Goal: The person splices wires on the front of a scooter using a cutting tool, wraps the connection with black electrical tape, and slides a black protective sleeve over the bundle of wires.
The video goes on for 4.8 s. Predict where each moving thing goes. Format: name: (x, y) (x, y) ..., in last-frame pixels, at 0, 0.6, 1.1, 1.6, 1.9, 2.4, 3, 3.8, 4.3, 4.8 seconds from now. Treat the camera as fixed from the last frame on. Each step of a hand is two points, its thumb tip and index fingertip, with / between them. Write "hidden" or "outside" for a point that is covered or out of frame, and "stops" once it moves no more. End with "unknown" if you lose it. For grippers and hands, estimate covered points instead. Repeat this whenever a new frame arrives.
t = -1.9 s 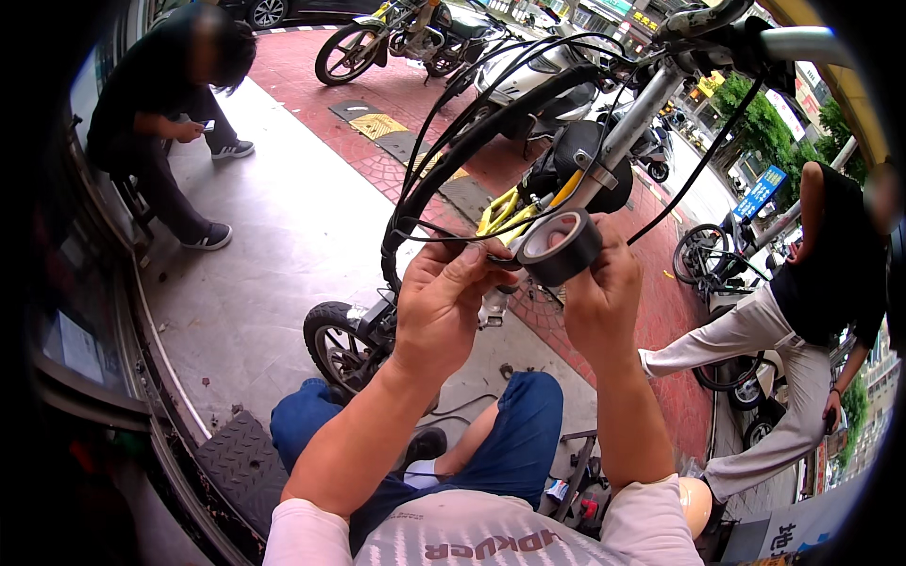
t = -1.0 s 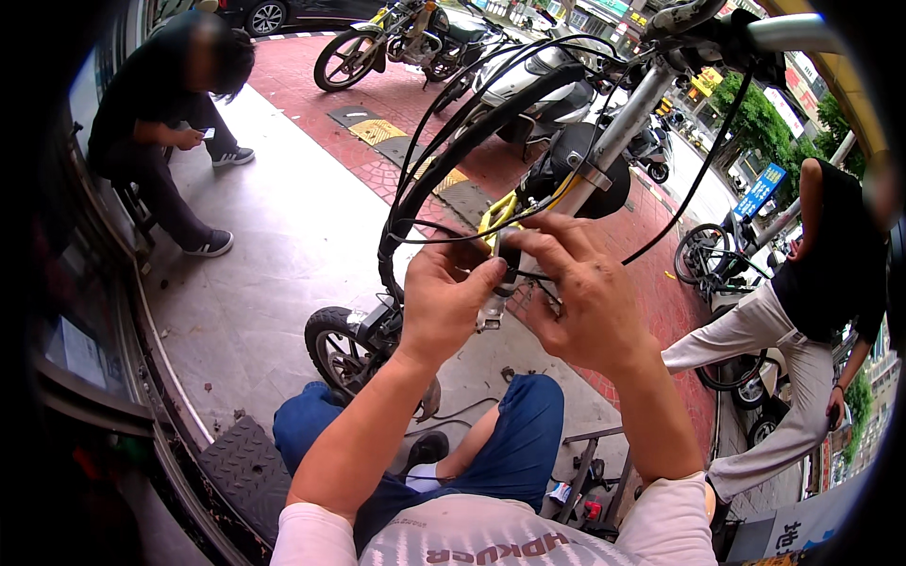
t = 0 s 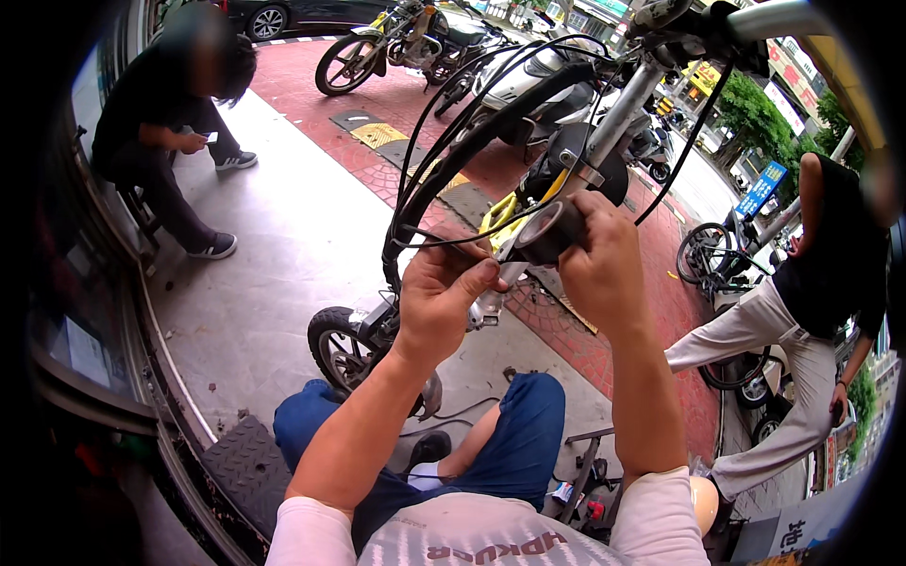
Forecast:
roll of black electrical tape: (546, 232) (484, 302) (538, 295) (555, 244) (570, 252) (533, 275) (537, 290) (484, 324) (532, 258) (554, 256)
bundle of black scooter wires: (456, 243) (445, 232) (451, 234) (477, 244) (485, 251) (465, 261) (482, 258) (472, 257) (467, 248) (476, 254)
left hand: (488, 267)/(481, 253) (472, 252)/(467, 239) (476, 254)/(476, 247) (527, 281)/(527, 257) (533, 283)/(539, 268) (495, 281)/(496, 282) (499, 287)/(499, 289) (489, 287)/(496, 283) (489, 270)/(514, 251) (528, 292)/(533, 272)
right hand: (559, 230)/(560, 219) (553, 280)/(524, 252) (539, 282)/(538, 254) (567, 230)/(565, 206) (577, 246)/(577, 216) (574, 281)/(576, 239) (540, 304)/(545, 271) (509, 368)/(480, 318) (547, 240)/(536, 228) (554, 262)/(559, 245)

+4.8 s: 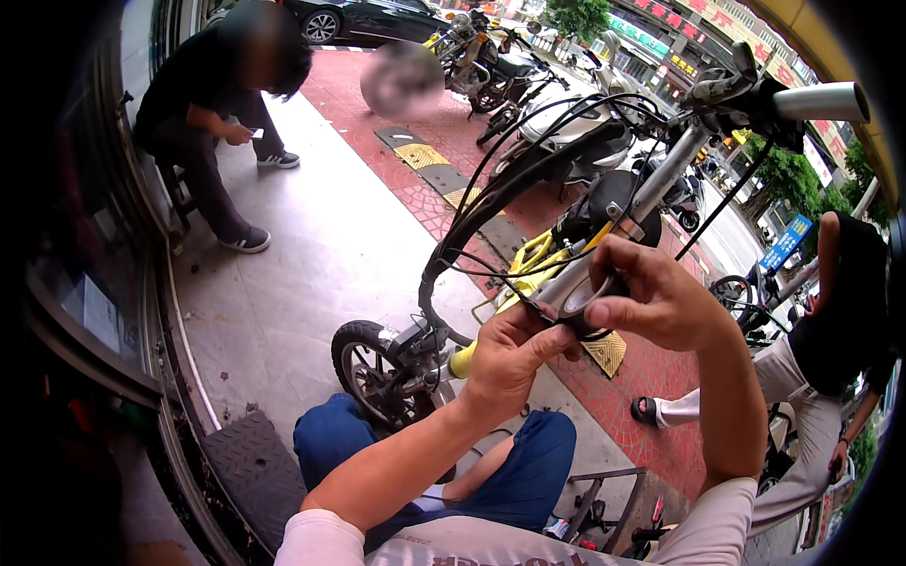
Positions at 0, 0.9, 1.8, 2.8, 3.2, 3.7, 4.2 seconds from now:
roll of black electrical tape: (592, 303) (739, 474) hidden hidden hidden hidden (677, 515)
black protective cable sleeve: (467, 224) (467, 224) (467, 224) (517, 216) (481, 220) (426, 209) (436, 195)
bundle of black scooter wires: (517, 291) (474, 275) (497, 298) (549, 275) (510, 228) (465, 184) (498, 146)
left hand: (562, 332)/(568, 314) (489, 286)/(496, 296) (519, 301)/(522, 324) (496, 277)/(482, 273) (454, 266)/(463, 274) (452, 267)/(433, 270) (415, 242)/(417, 234)
right hand: (592, 308)/(597, 292) (726, 479)/(735, 492) (659, 513)/(670, 517) (578, 281)/(559, 231) (518, 223)/(522, 223) (457, 121)/(453, 132) (464, 123)/(459, 137)

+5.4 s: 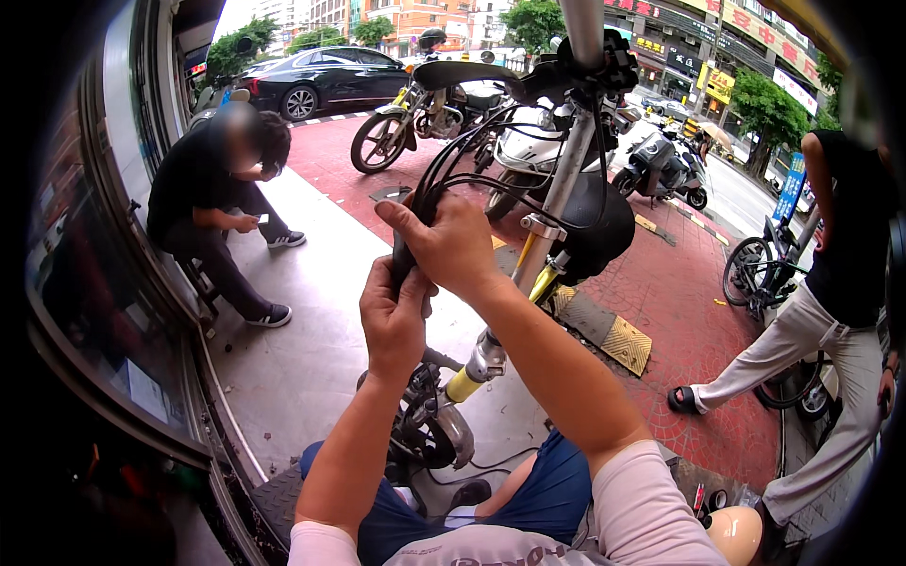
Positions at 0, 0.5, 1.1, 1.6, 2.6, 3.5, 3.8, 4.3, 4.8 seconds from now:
black protective cable sleeve: (402, 258) (417, 246) (434, 235) (453, 230) (459, 311) (433, 215) (410, 204) (402, 265) (400, 241)
bundle of black scooter wires: (432, 191) (447, 196) (464, 199) (489, 199) hidden (468, 161) (456, 144) (453, 130) (471, 117)
left hand: (417, 269)/(416, 270) (420, 287)/(418, 270) (430, 225)/(424, 231) (475, 240)/(463, 234) (477, 217)/(449, 175) (436, 210)/(427, 195) (418, 206)/(409, 191) (402, 183)/(412, 156) (438, 122)/(428, 137)
right hand: (386, 215)/(414, 228) (431, 262)/(428, 224) (436, 274)/(438, 252) (482, 263)/(489, 236) (505, 198)/(501, 186) (511, 166)/(498, 166) (456, 138)/(457, 154) (462, 115)/(458, 129) (460, 112)/(459, 127)

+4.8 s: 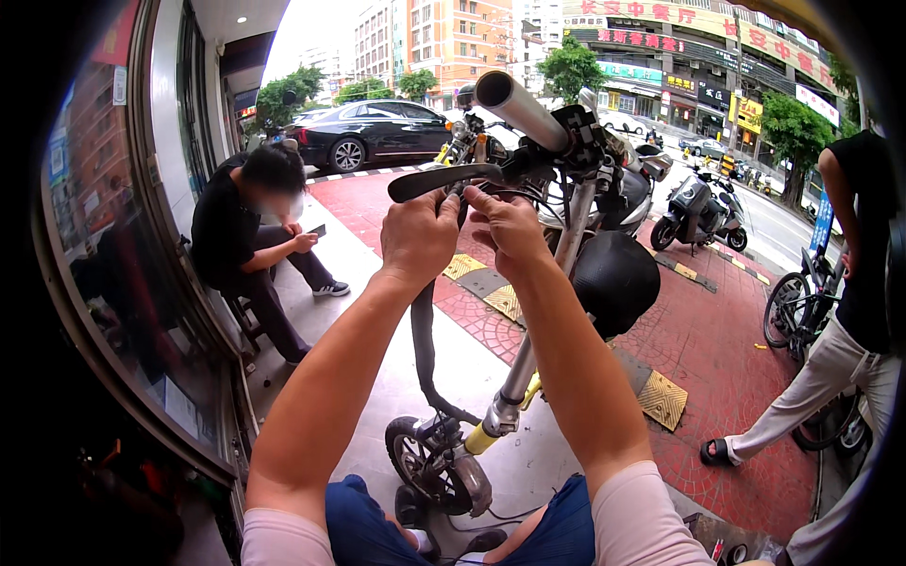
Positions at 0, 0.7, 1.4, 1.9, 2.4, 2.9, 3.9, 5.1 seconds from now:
black protective cable sleeve: (422, 304) (414, 288) (431, 303) (440, 308) (426, 322) (422, 322) (443, 314) (429, 270)
bundle of black scooter wires: (481, 191) (491, 189) (497, 188) (501, 182) (517, 179) (522, 187) stops
left hand: (450, 197)/(444, 211) (450, 192)/(457, 200) (463, 195)/(485, 218) (466, 186)/(488, 210) (461, 165)/(477, 191) (411, 354)/(424, 343) (435, 312)/(458, 327) (433, 263)/(423, 253)
right hand: (471, 186)/(472, 200) (468, 191)/(463, 197) (493, 203)/(492, 197) (514, 191)/(510, 175) (434, 382)/(443, 363) (414, 374)/(432, 374) (457, 344)/(461, 344) (448, 245)/(435, 234)

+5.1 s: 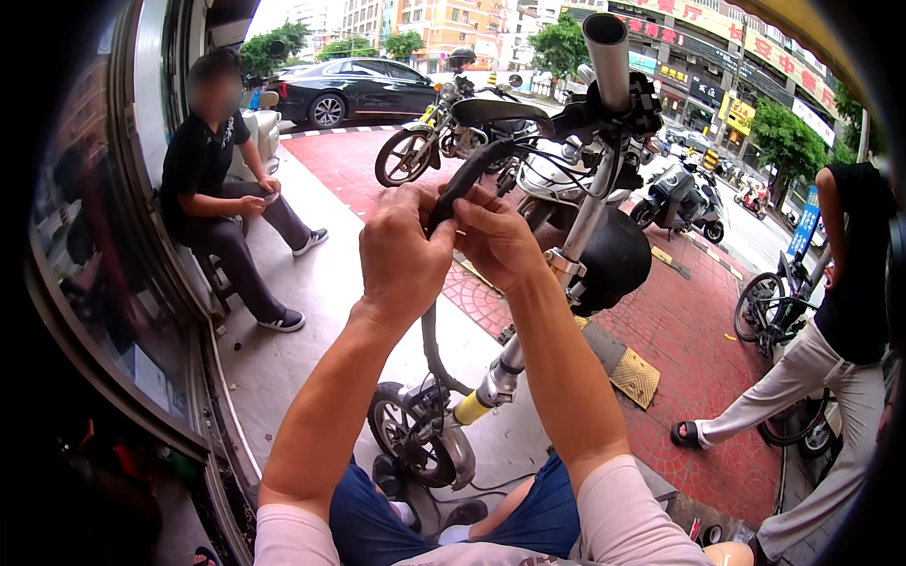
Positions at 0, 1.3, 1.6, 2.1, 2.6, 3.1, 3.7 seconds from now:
black protective cable sleeve: (439, 226) (428, 314) (430, 279) (419, 263) (426, 249) (416, 305) (415, 295)
bundle of black scooter wires: (549, 153) (549, 153) (549, 153) (541, 152) (535, 145) (533, 149) (530, 154)
left hand: (445, 220)/(433, 208) (474, 207)/(466, 212) (472, 184)/(477, 214) (481, 159)/(486, 179) (499, 139)/(498, 161) (523, 153)/(502, 158) (504, 151)/(496, 163)
right hand: (463, 201)/(447, 188) (469, 165)/(467, 171) (503, 161)/(491, 159) (531, 144)/(522, 159) (528, 142)/(524, 154) (537, 145)/(529, 149) (168, 478)/(118, 426)

